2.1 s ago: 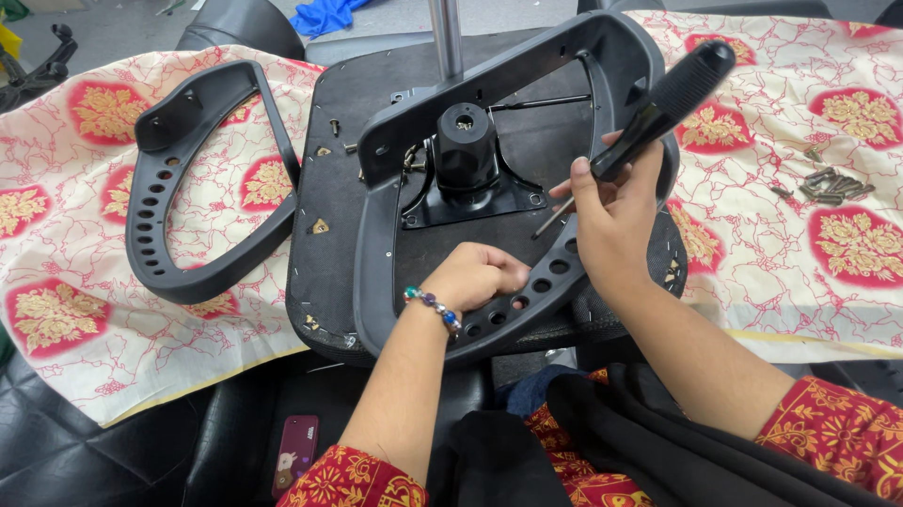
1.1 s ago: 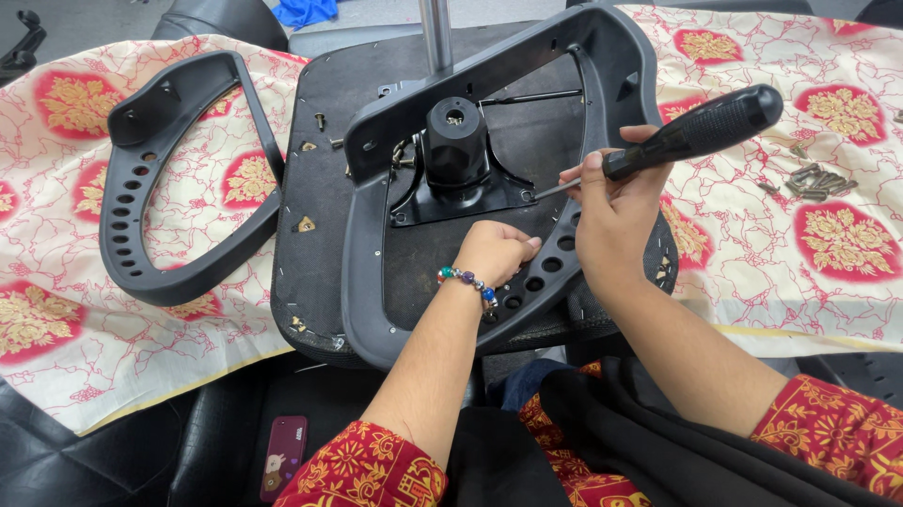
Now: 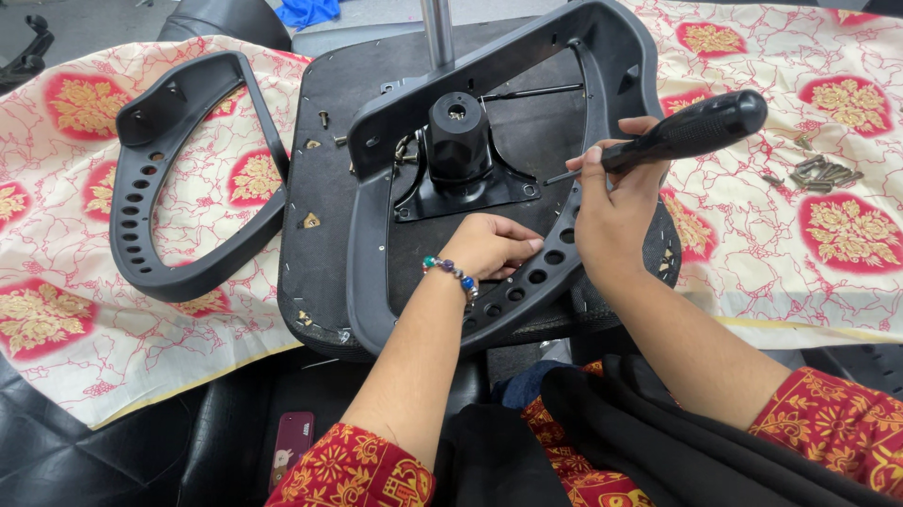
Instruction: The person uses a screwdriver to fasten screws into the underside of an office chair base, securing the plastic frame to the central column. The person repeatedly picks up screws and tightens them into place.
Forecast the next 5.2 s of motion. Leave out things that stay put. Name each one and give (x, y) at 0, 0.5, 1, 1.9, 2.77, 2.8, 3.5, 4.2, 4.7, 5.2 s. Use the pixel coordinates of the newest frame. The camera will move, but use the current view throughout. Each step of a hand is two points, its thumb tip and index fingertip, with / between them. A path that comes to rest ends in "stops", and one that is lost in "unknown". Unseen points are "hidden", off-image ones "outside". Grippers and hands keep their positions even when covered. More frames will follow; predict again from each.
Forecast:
black-handled screwdriver: (652, 145) (647, 146) (639, 142) (610, 172) (549, 168) (547, 168) (511, 159) (527, 159) (513, 178) (519, 169)
black plastic armrest frame: (605, 113) (600, 117) (603, 122) (604, 120) (610, 142) stops
left hand: (539, 245)/(542, 242) (539, 255)/(536, 249) (519, 278)/(524, 266) (511, 272)/(505, 281) (509, 272)/(506, 280) (509, 272)/(506, 280) (508, 273)/(506, 277) (508, 273)/(504, 279) (509, 296)/(506, 282) (514, 287)/(508, 281)
right hand: (593, 152)/(627, 124) (588, 153)/(622, 127) (582, 154)/(609, 135) (548, 197)/(571, 172) (511, 208)/(532, 174) (508, 208)/(529, 176) (525, 180)/(506, 169) (540, 170)/(506, 195) (535, 189)/(492, 198) (526, 168)/(503, 221)

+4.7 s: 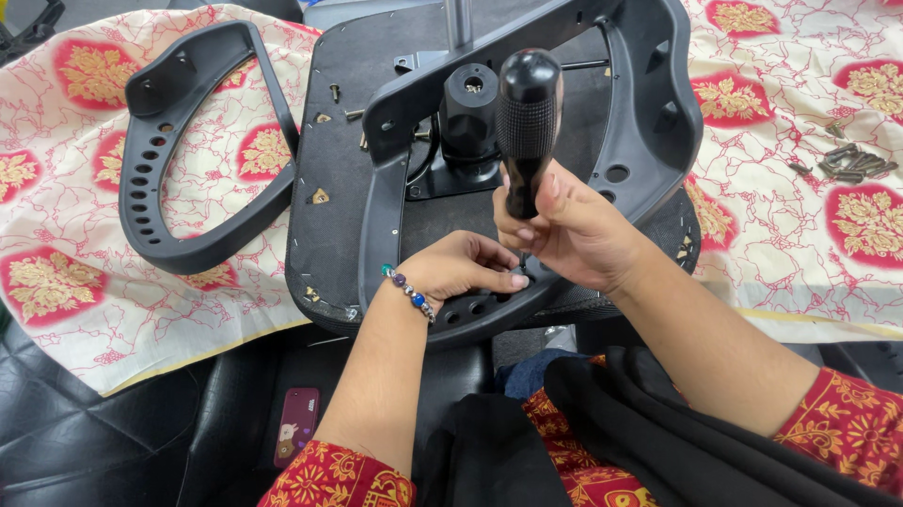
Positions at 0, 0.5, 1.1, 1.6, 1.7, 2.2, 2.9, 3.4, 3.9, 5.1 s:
black-handled screwdriver: (526, 162) (533, 152) (521, 145) (524, 144) (523, 142) (488, 158) (527, 124) (501, 139) (509, 138) (522, 127)
left hand: (518, 285)/(515, 270) (524, 276)/(518, 269) (525, 277)/(517, 283) (526, 275)/(520, 272) (528, 276)/(519, 284) (525, 272)/(509, 284) (519, 269)/(518, 270) (517, 269)/(512, 277) (518, 271)/(513, 277) (518, 263)/(515, 250)
right hand: (549, 174)/(503, 183) (540, 151)/(514, 208) (545, 147)/(500, 194) (542, 145)/(507, 187) (541, 136)/(497, 196) (522, 148)/(477, 197) (547, 134)/(499, 169) (526, 148)/(487, 176) (535, 132)/(476, 178) (507, 160)/(491, 158)

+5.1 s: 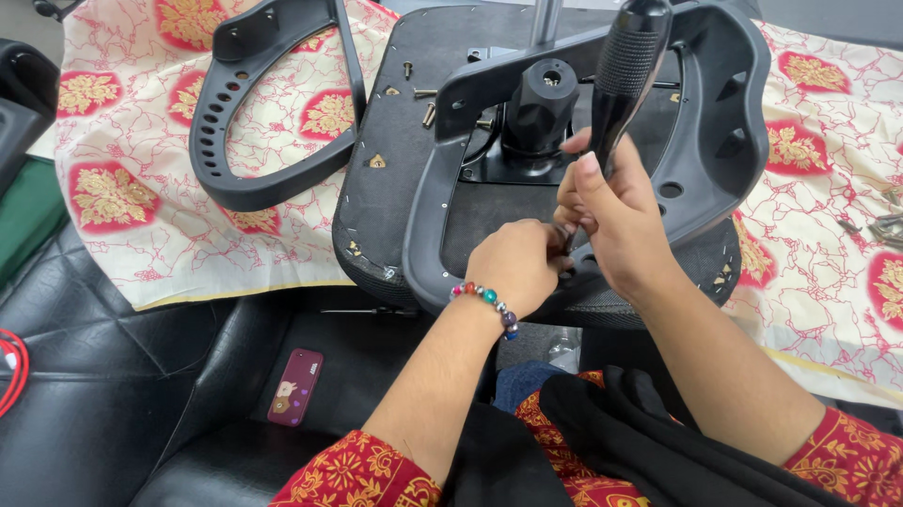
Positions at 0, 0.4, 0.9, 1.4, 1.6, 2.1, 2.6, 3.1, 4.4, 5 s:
black-handled screwdriver: (608, 127) (619, 121) (690, 127) (725, 131) (717, 129) (707, 132) (704, 131) (709, 120) (638, 88) (640, 86)
black plastic armrest frame: (690, 145) (695, 132) (703, 97) (700, 98) (693, 99) (689, 98) (681, 98) stops
left hand: (565, 263)/(563, 251) (567, 253)/(561, 249) (570, 255)/(564, 249) (569, 250)/(562, 251) (566, 250)/(560, 242) (561, 254)/(561, 249) (561, 233)/(551, 232) (510, 127)/(511, 125) (539, 67)/(538, 70) (543, 70)/(535, 70)
right hand: (589, 155)/(569, 153) (596, 157)/(590, 143) (653, 149)/(646, 142) (704, 135)/(690, 134) (704, 130)/(684, 131) (700, 131)/(681, 135) (677, 125)/(673, 134) (665, 109)/(675, 111) (606, 94)/(601, 100) (609, 94)/(606, 99)

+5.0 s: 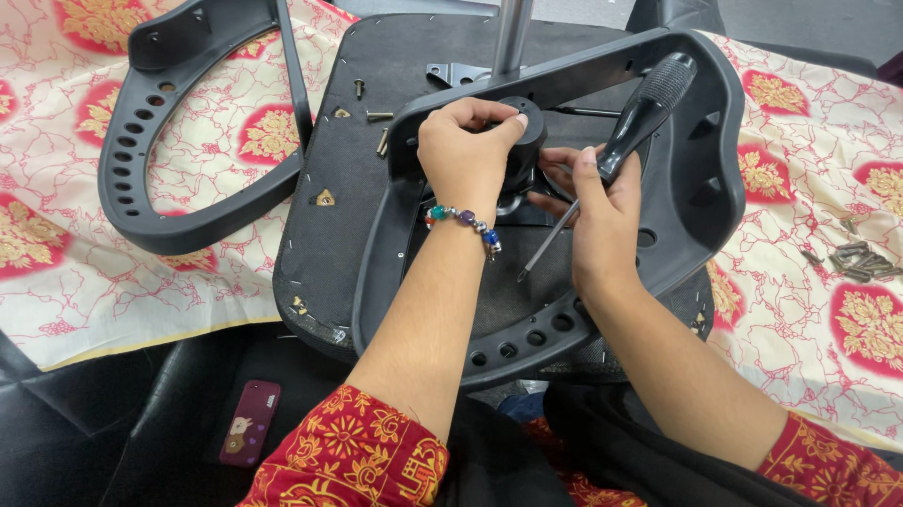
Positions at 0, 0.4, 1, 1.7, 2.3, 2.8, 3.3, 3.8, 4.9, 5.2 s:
black-handled screwdriver: (622, 145) (628, 148) (643, 164) (654, 185) (745, 180) (762, 196) (767, 193) (792, 151) (741, 223) (738, 226)
black plastic armrest frame: (666, 186) (666, 186) (666, 186) (694, 225) (690, 191) (696, 193) (691, 181) (707, 153) (706, 185) (699, 182)
left hand: (519, 119)/(511, 117) (527, 125)/(521, 128) (506, 280)/(489, 290) (508, 327)/(501, 331) (445, 236)/(437, 222) (447, 230)/(396, 208) (430, 222)/(386, 198) (472, 237)/(424, 213) (593, 317)/(589, 308) (598, 312)/(584, 308)
right hand: (590, 151)/(586, 153) (597, 153)/(591, 153) (611, 156)/(613, 166) (615, 181)/(626, 190) (693, 183)/(723, 177) (714, 198)/(764, 181) (714, 188)/(744, 185) (749, 146)/(778, 133) (679, 221)/(689, 222) (673, 221)/(694, 215)

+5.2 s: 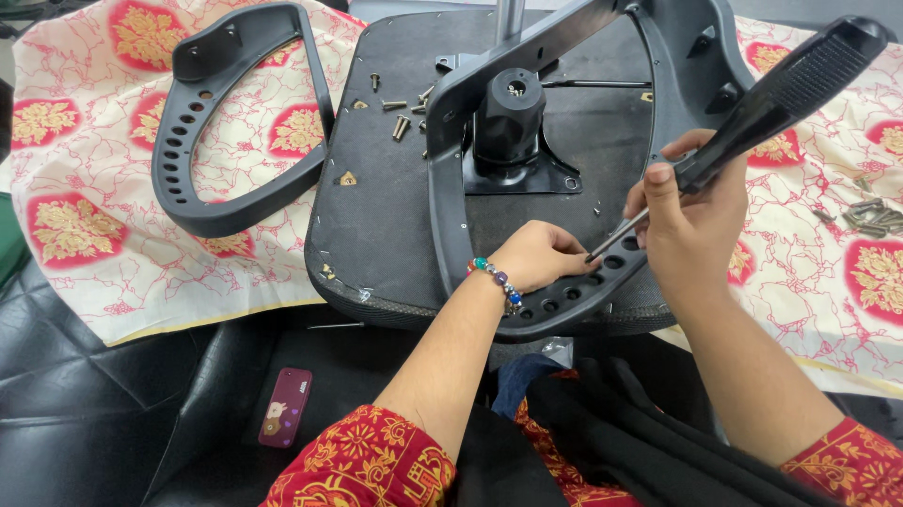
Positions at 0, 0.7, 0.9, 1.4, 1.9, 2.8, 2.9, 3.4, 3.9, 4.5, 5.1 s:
black-handled screwdriver: (720, 152) (714, 177) (748, 171) (707, 170) (739, 150) (755, 165) (748, 168) (680, 179) (689, 173) (759, 158) (681, 183)
left hand: (600, 265)/(589, 265) (607, 247)/(585, 267) (625, 240)/(591, 261) (611, 245)/(599, 251) (608, 241)/(599, 243) (603, 260)/(600, 249) (602, 268)/(599, 250) (577, 276)/(573, 269) (572, 271)/(576, 265) (604, 242)/(595, 241) (547, 285)/(556, 267)
right hand: (656, 153)/(679, 149) (630, 191)/(671, 170) (663, 167)/(705, 160) (637, 184)/(669, 166) (708, 155)/(711, 153) (720, 170)/(729, 153) (709, 174)/(720, 161) (638, 197)/(645, 176) (656, 192)/(659, 171) (721, 160)/(734, 149) (632, 205)/(647, 186)

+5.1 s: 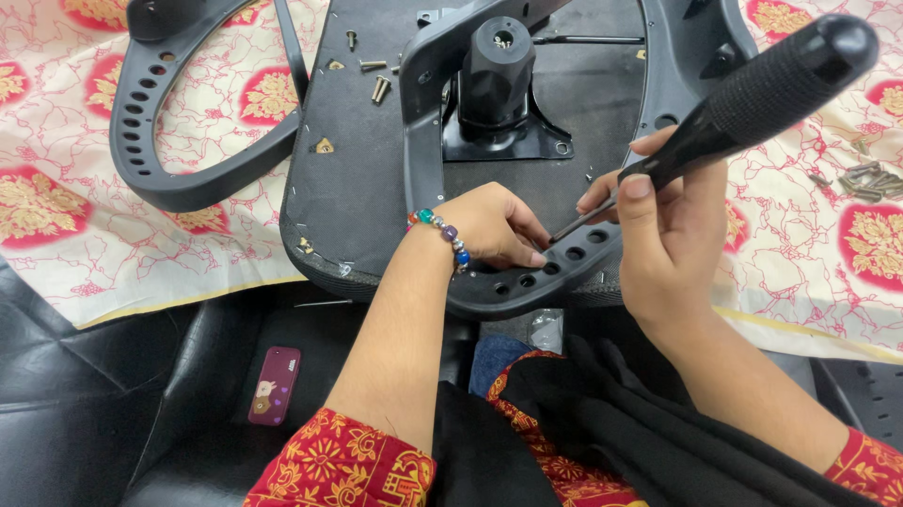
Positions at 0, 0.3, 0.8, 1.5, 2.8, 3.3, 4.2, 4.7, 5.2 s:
black-handled screwdriver: (684, 151) (655, 159) (716, 132) (654, 149) (598, 163) (591, 160) (575, 149) (566, 148) (494, 180)
black plastic armrest frame: (669, 82) (674, 76) (675, 82) (663, 81) (697, 133) (690, 135) (681, 105) (685, 98) (681, 94)
left hand: (539, 263)/(549, 244) (533, 272)/(549, 244) (524, 248)/(545, 232) (441, 180)/(445, 166) (458, 254)/(449, 243) (452, 247)/(445, 236) (441, 216)/(446, 225) (445, 218)/(446, 225) (445, 222)/(446, 228)
right hand: (631, 176)/(647, 156) (609, 188)/(619, 164) (678, 142)/(676, 138) (610, 174)/(615, 155) (553, 202)/(558, 168) (551, 195)/(556, 161) (546, 180)/(537, 146) (528, 186)/(521, 153) (508, 212)/(465, 201)

